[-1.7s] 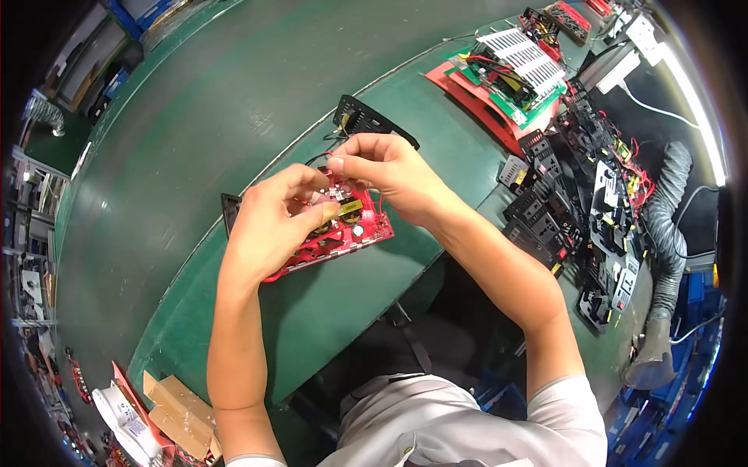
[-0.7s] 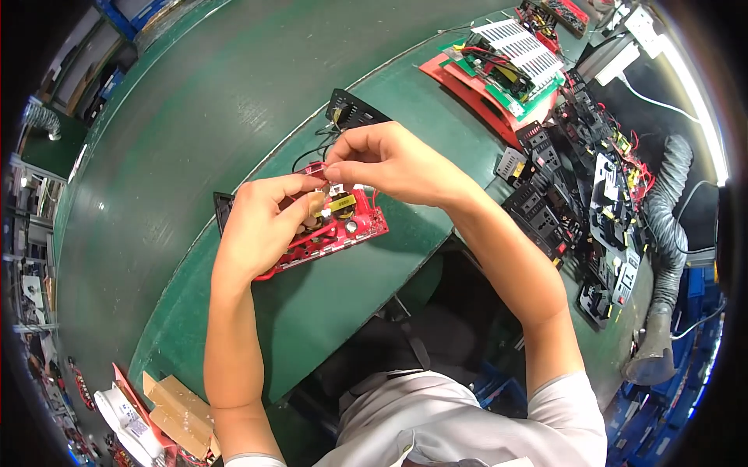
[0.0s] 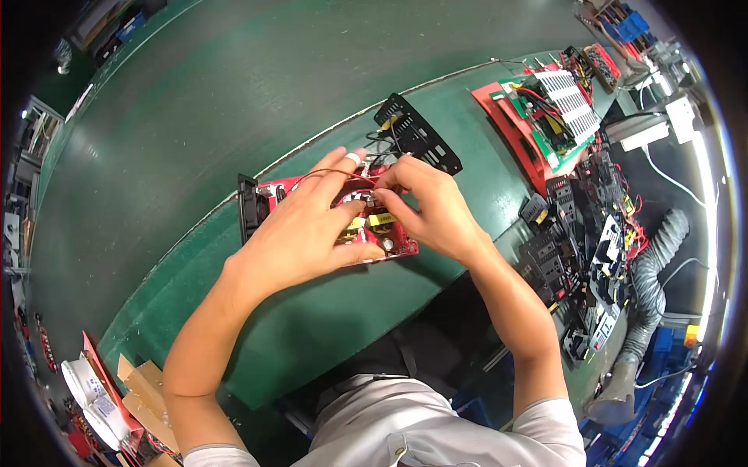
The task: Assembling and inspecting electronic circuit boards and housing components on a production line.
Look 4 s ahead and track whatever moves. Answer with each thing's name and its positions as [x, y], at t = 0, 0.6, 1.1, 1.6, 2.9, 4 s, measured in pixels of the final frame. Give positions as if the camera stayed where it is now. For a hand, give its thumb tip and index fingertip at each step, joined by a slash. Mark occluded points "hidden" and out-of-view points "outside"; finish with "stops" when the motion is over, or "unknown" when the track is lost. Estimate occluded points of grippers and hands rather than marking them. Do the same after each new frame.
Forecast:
red circuit board with wired black end panels: [337, 219] [334, 217] [333, 219] [332, 216] [335, 216] [133, 166]
left hand: [373, 247]/[366, 201] [378, 251]/[362, 199] [376, 250]/[366, 209] [366, 246]/[360, 208] [255, 213]/[239, 153] [314, 129]/[313, 124]
right hand: [383, 194]/[387, 188] [385, 199]/[390, 193] [382, 199]/[386, 192] [365, 200]/[372, 194] [427, 245]/[429, 228] [460, 288]/[469, 268]

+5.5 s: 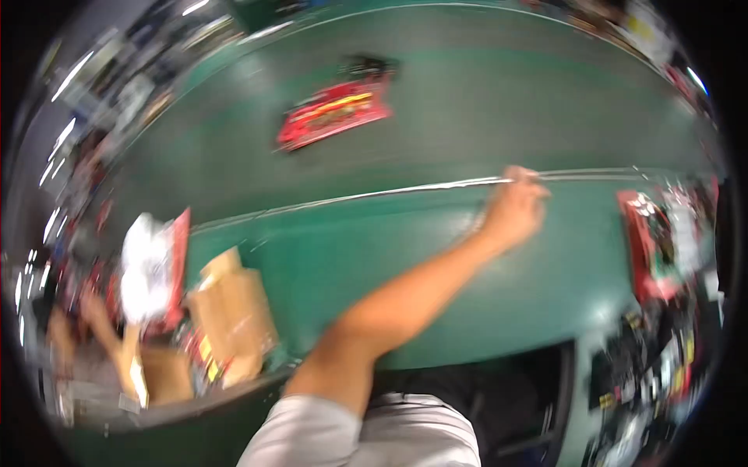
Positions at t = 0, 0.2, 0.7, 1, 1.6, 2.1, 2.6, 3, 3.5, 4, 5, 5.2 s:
black socket panel with yellow label: hidden hidden [565, 314] [571, 316] [615, 303] [635, 332] [635, 332] [635, 332] [635, 332] [635, 332] hidden hidden
left hand: [533, 201]/[543, 197] [521, 197]/[527, 189] [586, 275]/[591, 268] [590, 277]/[594, 271] [574, 259]/[578, 251] [542, 232]/[547, 224] [543, 223]/[545, 215] [568, 286]/[573, 266] [529, 311]/[559, 283] [524, 335]/[552, 303] [493, 311]/[530, 247] [556, 338]/[592, 294]

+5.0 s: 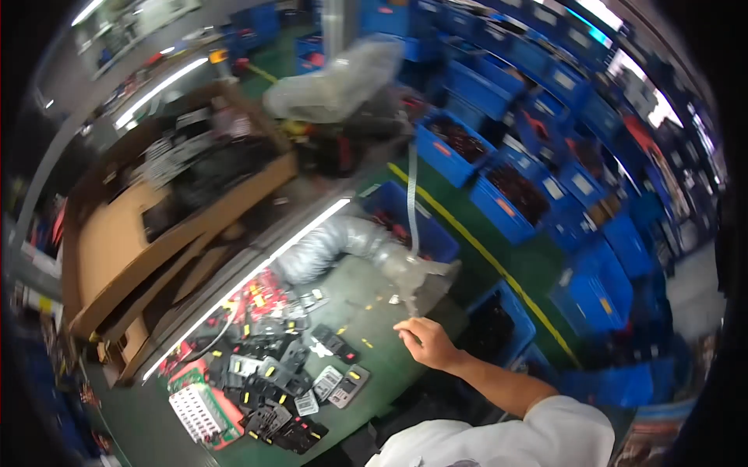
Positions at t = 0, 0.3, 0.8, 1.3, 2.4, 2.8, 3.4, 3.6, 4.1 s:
left hand: outside [305, 459]/[271, 448] [347, 455]/[342, 433] [460, 356]/[459, 356] [485, 321]/[491, 306] [490, 299]/[493, 296] [481, 298]/[483, 295] [481, 297]/[482, 293] [494, 315]/[495, 304]
right hand: [406, 331]/[401, 327] [441, 327]/[438, 323] [474, 433]/[475, 436] [478, 382]/[476, 385] [488, 335]/[498, 345] [488, 337]/[498, 346] [486, 342]/[495, 350] stops

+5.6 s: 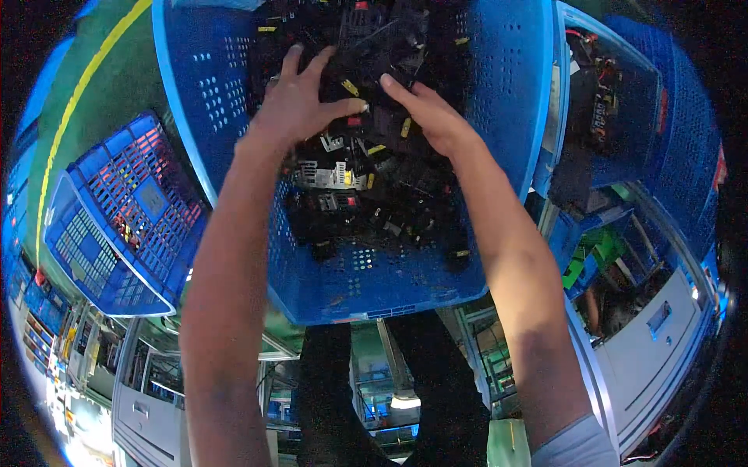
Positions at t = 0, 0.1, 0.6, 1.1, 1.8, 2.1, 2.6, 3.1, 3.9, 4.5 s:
large bunch of black plastic panels: [372, 84] [376, 85] [371, 96] [380, 127] [465, 354] [547, 448] hidden outside outside outside
left hand: [366, 101]/[327, 47] [360, 99]/[329, 49] [388, 64]/[335, 33] [369, 108]/[348, 101] [468, 393]/[423, 305] outside/[480, 421] unknown
right hand: [389, 77]/[402, 87] [388, 73]/[388, 90] [389, 60]/[362, 74] [385, 104]/[363, 107] [493, 361]/[457, 331] [568, 464]/[538, 418] unknown

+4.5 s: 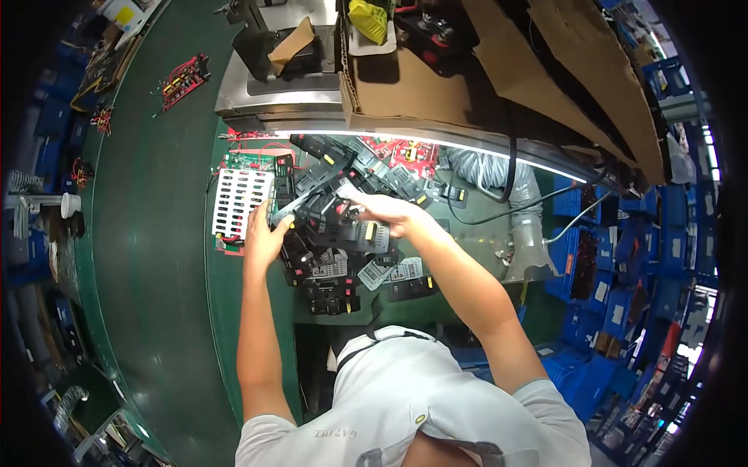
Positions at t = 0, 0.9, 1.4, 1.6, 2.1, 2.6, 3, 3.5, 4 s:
left hand: [287, 218]/[268, 201] [299, 170]/[288, 154] [354, 240]/[395, 208] [345, 221]/[378, 191] [481, 314]/[490, 304] [501, 311]/[502, 305] [489, 315]/[492, 302] [501, 313]/[502, 312] [503, 313]/[502, 312]
right hand: [344, 187]/[329, 209] [431, 275]/[426, 275] [455, 300]/[447, 299] [466, 312]/[457, 311] [445, 343]/[444, 344] [450, 324]/[458, 326] [441, 309]/[452, 309] [464, 315]/[461, 319] [469, 306]/[468, 315]

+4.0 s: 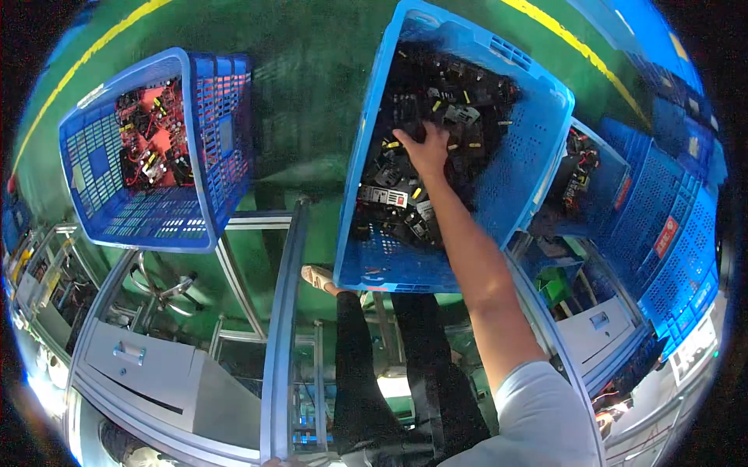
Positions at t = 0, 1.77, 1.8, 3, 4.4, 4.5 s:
small bunch of black plastic panels: [414, 126] hidden hidden [237, 466] [252, 466] [252, 466]
left hand: outside [380, 457]/[364, 440] [376, 463]/[363, 447] [371, 444]/[371, 440] [393, 439]/[401, 441] [393, 440]/[401, 441]

